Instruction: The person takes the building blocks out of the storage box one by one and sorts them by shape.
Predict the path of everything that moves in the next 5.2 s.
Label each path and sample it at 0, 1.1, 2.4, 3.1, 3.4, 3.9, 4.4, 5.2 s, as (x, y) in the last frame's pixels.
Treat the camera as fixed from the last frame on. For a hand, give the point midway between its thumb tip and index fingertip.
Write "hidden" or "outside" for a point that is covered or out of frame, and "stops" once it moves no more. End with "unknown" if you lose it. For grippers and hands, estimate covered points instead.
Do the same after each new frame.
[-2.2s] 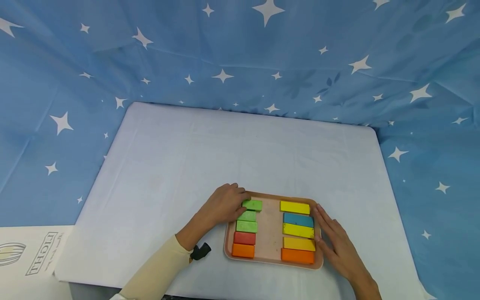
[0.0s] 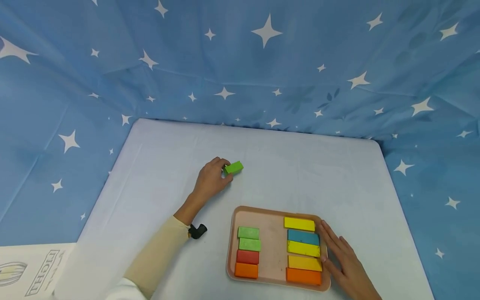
short green block: (234, 167) (229, 151) (228, 148) stops
left hand: (234, 170) (232, 151) (231, 149) (231, 148) (250, 175) (248, 227) (250, 231) (251, 231)

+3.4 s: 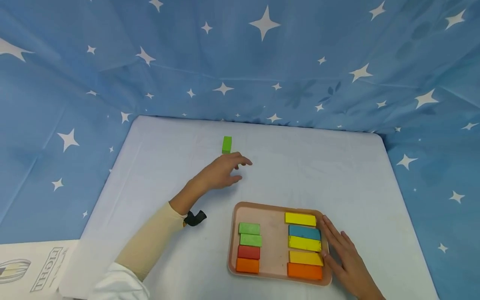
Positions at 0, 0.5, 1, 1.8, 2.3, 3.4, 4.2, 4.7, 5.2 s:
short green block: (250, 228) (250, 228) (250, 228) (253, 227) (255, 219) (253, 170) (245, 143) stops
left hand: (250, 172) (249, 224) (251, 227) (251, 227) (263, 221) (258, 171) (251, 144) stops

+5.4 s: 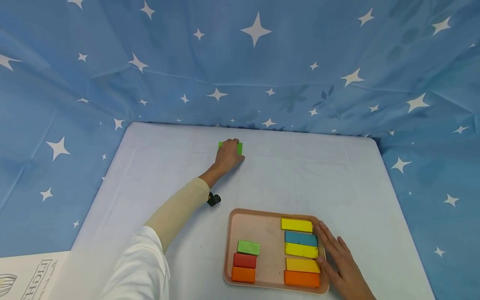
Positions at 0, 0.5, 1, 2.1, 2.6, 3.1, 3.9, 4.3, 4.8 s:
short green block: (248, 247) (248, 247) (248, 247) (248, 247) (248, 242) (256, 213) (256, 152) stops
left hand: (244, 149) (247, 149) (253, 207) (253, 250) (250, 247) (261, 218) (261, 152) (257, 151) (257, 150)

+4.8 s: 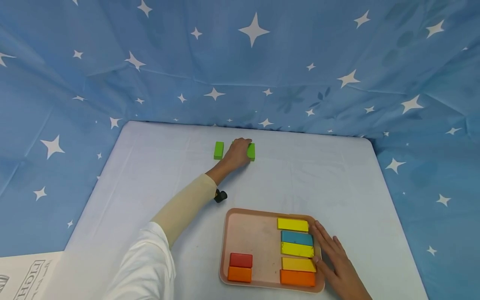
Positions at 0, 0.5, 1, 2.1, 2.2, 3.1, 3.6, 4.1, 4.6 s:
short red block: (241, 260) (241, 260) (241, 260) (243, 260) (244, 258) (265, 197) (267, 167) (267, 155) (267, 151)
left hand: (254, 150) (254, 163) (257, 238) (245, 266) (247, 266) (272, 203) (272, 168) (272, 154) (271, 151)

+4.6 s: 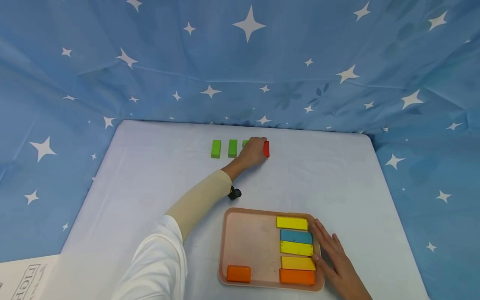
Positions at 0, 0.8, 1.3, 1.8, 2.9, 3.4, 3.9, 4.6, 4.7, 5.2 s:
short orange block: (239, 274) (239, 274) (239, 274) (239, 274) (239, 274) (239, 274) (240, 275) (246, 270) (248, 269) (260, 253)
left hand: (269, 149) (268, 151) (268, 151) (275, 174) (245, 273) (242, 275) (243, 280) (249, 279) (250, 278) (264, 256)

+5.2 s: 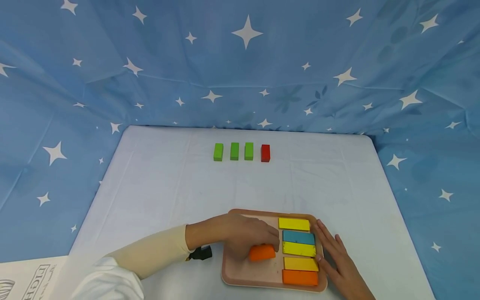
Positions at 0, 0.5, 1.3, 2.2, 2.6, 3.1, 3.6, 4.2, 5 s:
short orange block: (262, 253) (277, 209) (285, 164) (283, 153) stops
left hand: (266, 255) (283, 213) (291, 166) (288, 153) (286, 154) (285, 152) (288, 158) (303, 199) (308, 236)

